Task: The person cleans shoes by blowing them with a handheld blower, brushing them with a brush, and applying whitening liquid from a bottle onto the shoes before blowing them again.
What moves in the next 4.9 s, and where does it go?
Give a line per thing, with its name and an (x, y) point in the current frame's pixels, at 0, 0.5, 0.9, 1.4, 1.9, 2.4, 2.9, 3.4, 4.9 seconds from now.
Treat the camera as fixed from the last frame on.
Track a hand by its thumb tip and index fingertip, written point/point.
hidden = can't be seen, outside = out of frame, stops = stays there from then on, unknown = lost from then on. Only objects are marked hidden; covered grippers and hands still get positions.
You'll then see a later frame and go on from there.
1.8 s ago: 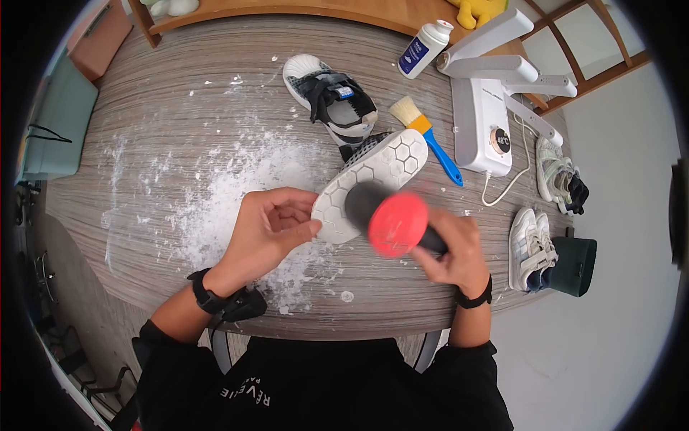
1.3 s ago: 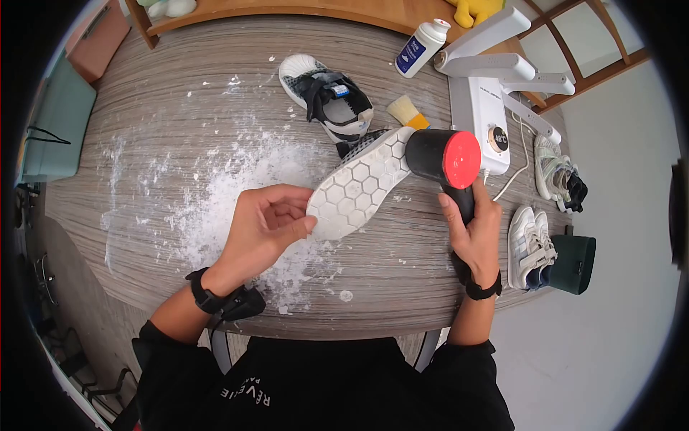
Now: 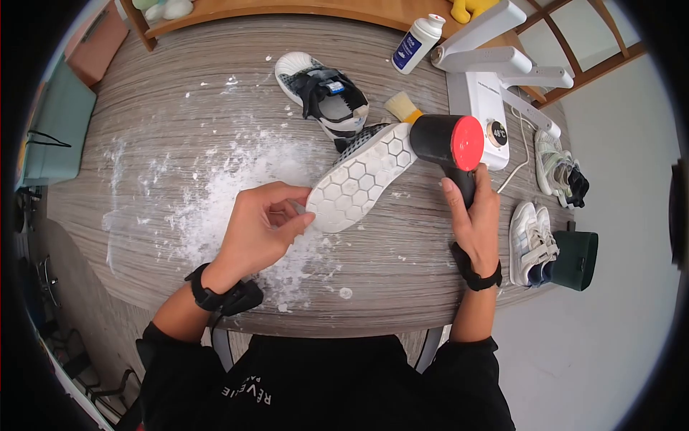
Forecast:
black and red handheld blower: (449, 150) (364, 243) (449, 156) (415, 183) (389, 200) (467, 126) (445, 100) (430, 136) (412, 154)
black mesh sneaker with white sole: (361, 176) (364, 169) (371, 159) (371, 159) (367, 155) (374, 160) (374, 159) (369, 186) (350, 178)
left hand: (309, 218)/(312, 197) (308, 220)/(313, 198) (278, 180)/(283, 173) (313, 212)/(317, 183) (322, 223)/(322, 187) (324, 226)/(325, 181) (321, 225)/(327, 178) (328, 219)/(328, 186) (305, 193)/(305, 192)
right hand: (439, 183)/(458, 167) (390, 263)/(397, 232) (437, 191)/(453, 174) (415, 215)/(431, 188) (406, 229)/(417, 195) (474, 165)/(462, 149) (468, 136)/(449, 123) (435, 186)/(448, 150) (426, 199)/(443, 166)

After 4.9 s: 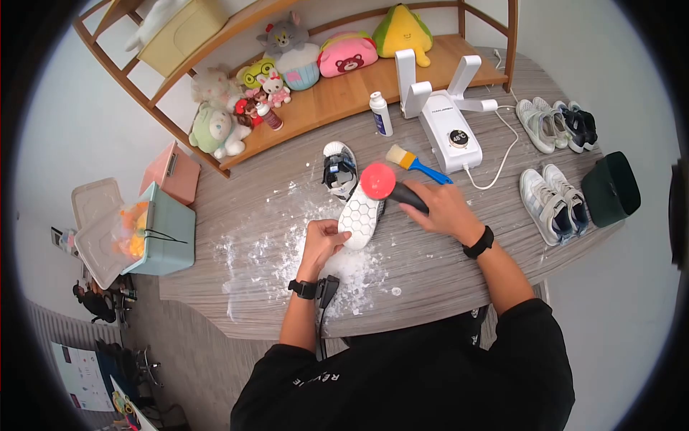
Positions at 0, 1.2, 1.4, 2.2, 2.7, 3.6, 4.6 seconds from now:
black and red handheld blower: (384, 185) (372, 211) (368, 222) (390, 179) (385, 197) (391, 185) (367, 188)
black mesh sneaker with white sole: (361, 212) (356, 218) (353, 213) (374, 168) stops
black mesh sneaker with white sole: (339, 170) (339, 170) (339, 170) (339, 170) (338, 166) (342, 228) (340, 219)
left hand: (349, 232)/(349, 232) (345, 242)/(342, 242) (346, 242)/(343, 242) (348, 234)/(348, 210) (350, 197)/(327, 177) (326, 259)/(310, 239) (324, 248)/(306, 226)
right hand: (406, 206)/(408, 182) (390, 232)/(385, 205) (386, 239)/(379, 213) (404, 202)/(407, 179) (401, 214)/(403, 193) (404, 207)/(409, 187) (378, 208)/(385, 189)

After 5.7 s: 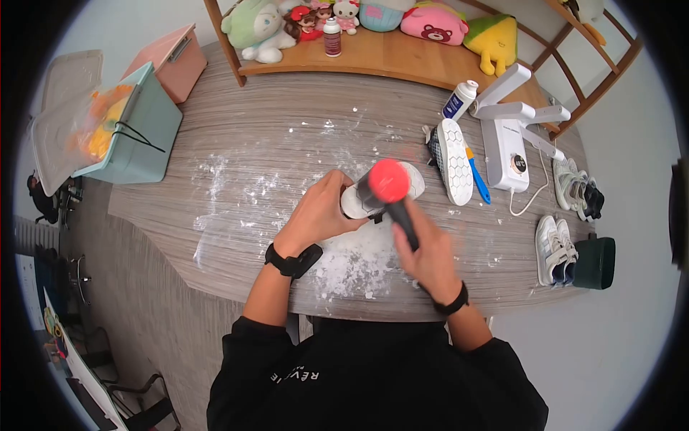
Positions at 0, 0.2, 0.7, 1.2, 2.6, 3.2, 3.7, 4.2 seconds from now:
black and red handheld blower: (388, 191) (392, 179) (411, 185) (437, 188) (380, 188) (426, 160) (403, 211) (376, 205)
right hand: (399, 224)/(411, 192) (394, 222)/(405, 186) (420, 219)/(432, 191) (442, 218)/(453, 195) (385, 232)/(395, 193) (433, 190)/(441, 167) (410, 242)/(421, 210) (383, 245)/(396, 207)

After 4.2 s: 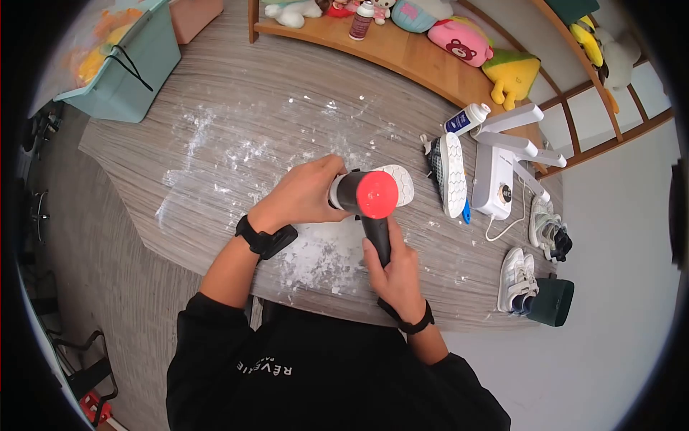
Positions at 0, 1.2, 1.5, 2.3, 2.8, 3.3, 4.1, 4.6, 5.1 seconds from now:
black and red handheld blower: (369, 200) (416, 198) (433, 198) (426, 184) (420, 187) (425, 184) (438, 200) (435, 202) (408, 192)
left hand: (346, 210)/(340, 176) (347, 209)/(340, 175) (348, 210)/(341, 177) (346, 208)/(341, 176) (346, 208)/(340, 174) (347, 208)/(340, 175) (347, 207)/(340, 173) (346, 208)/(340, 174) (361, 228)/(396, 194)
right hand: (367, 243)/(388, 208) (406, 233)/(425, 209) (428, 227)/(431, 215) (421, 216)/(431, 199) (413, 222)/(428, 202) (424, 218)/(429, 200) (453, 229)/(423, 213) (455, 230)/(420, 213) (432, 222)/(395, 207)

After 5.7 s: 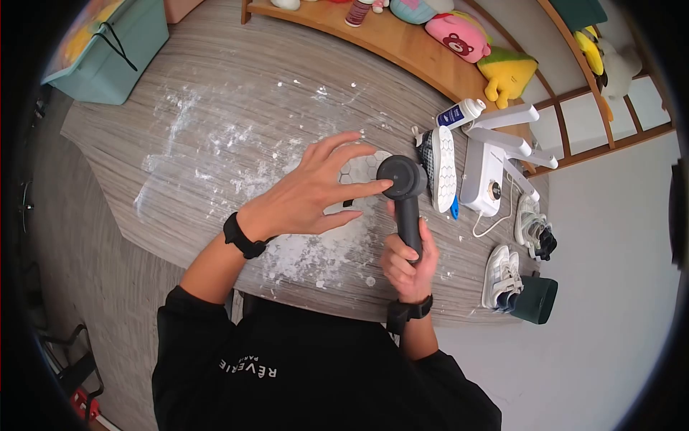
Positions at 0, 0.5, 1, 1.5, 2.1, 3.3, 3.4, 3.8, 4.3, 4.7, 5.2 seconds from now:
black and red handheld blower: (403, 186) (424, 194) (398, 181) (380, 181) (424, 169) (448, 173) (457, 173) (458, 184) (433, 195) (435, 194) (445, 197)
black mesh sneaker with white sole: (358, 172) (362, 176) (361, 187) (351, 189) (363, 180) (375, 165) (383, 166) (378, 165) (365, 173) (364, 188) (374, 194)
left hand: (353, 212)/(386, 189) (333, 193)/(342, 155) (347, 188)/(337, 172) (347, 183)/(336, 167) (345, 184)/(336, 163) (346, 183)/(342, 154) (348, 188)/(348, 151) (330, 171)/(356, 140) (315, 168)/(355, 157) (318, 197)/(359, 182) (335, 222)/(370, 191)
right hand: (425, 220)/(390, 202) (421, 221)/(415, 217) (393, 216)/(407, 196) (380, 217)/(402, 187) (408, 207)/(428, 182) (448, 199)/(431, 188) (458, 201)/(438, 186) (470, 219)/(447, 200) (436, 228)/(432, 215) (436, 225)/(433, 216) (442, 228)/(444, 215)

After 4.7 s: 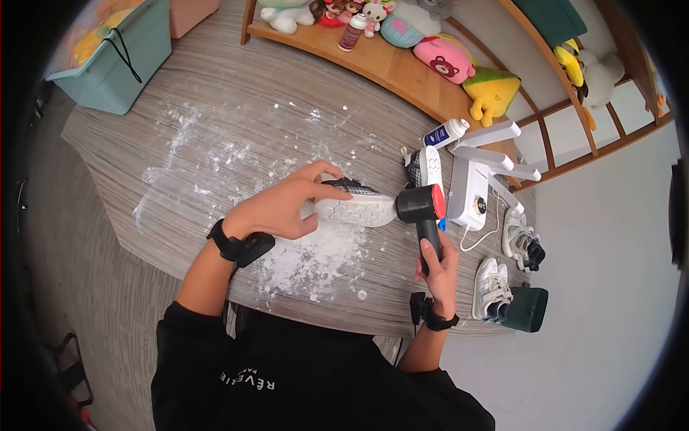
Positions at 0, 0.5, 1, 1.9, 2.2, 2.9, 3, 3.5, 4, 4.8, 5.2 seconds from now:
black and red handheld blower: (422, 209) (431, 212) (428, 206) (387, 218) (364, 234) (365, 230) (368, 232) (376, 210) (374, 224) (355, 251) (363, 248)
black mesh sneaker with white sole: (355, 204) (364, 210) (364, 209) (358, 207) (356, 191) (344, 179) (345, 179) (343, 179) (342, 180) (346, 182) (349, 182)
left hand: (312, 213)/(351, 199) (328, 237)/(361, 207) (330, 239)/(345, 192) (324, 233)/(334, 206) (325, 234)/(324, 214) (324, 233)/(317, 223) (325, 232)/(316, 222) (326, 232)/(315, 223) (326, 231)/(317, 223) (326, 230)/(320, 221) (333, 223)/(316, 215)
right hand: (424, 239)/(420, 231) (429, 241)/(431, 230) (421, 243)/(436, 226) (384, 258)/(395, 231) (379, 264)/(388, 234) (371, 260)/(382, 242) (372, 263)/(383, 246) (373, 245)/(388, 230) (370, 256)/(385, 243) (380, 263)/(386, 248) (388, 260)/(391, 244)

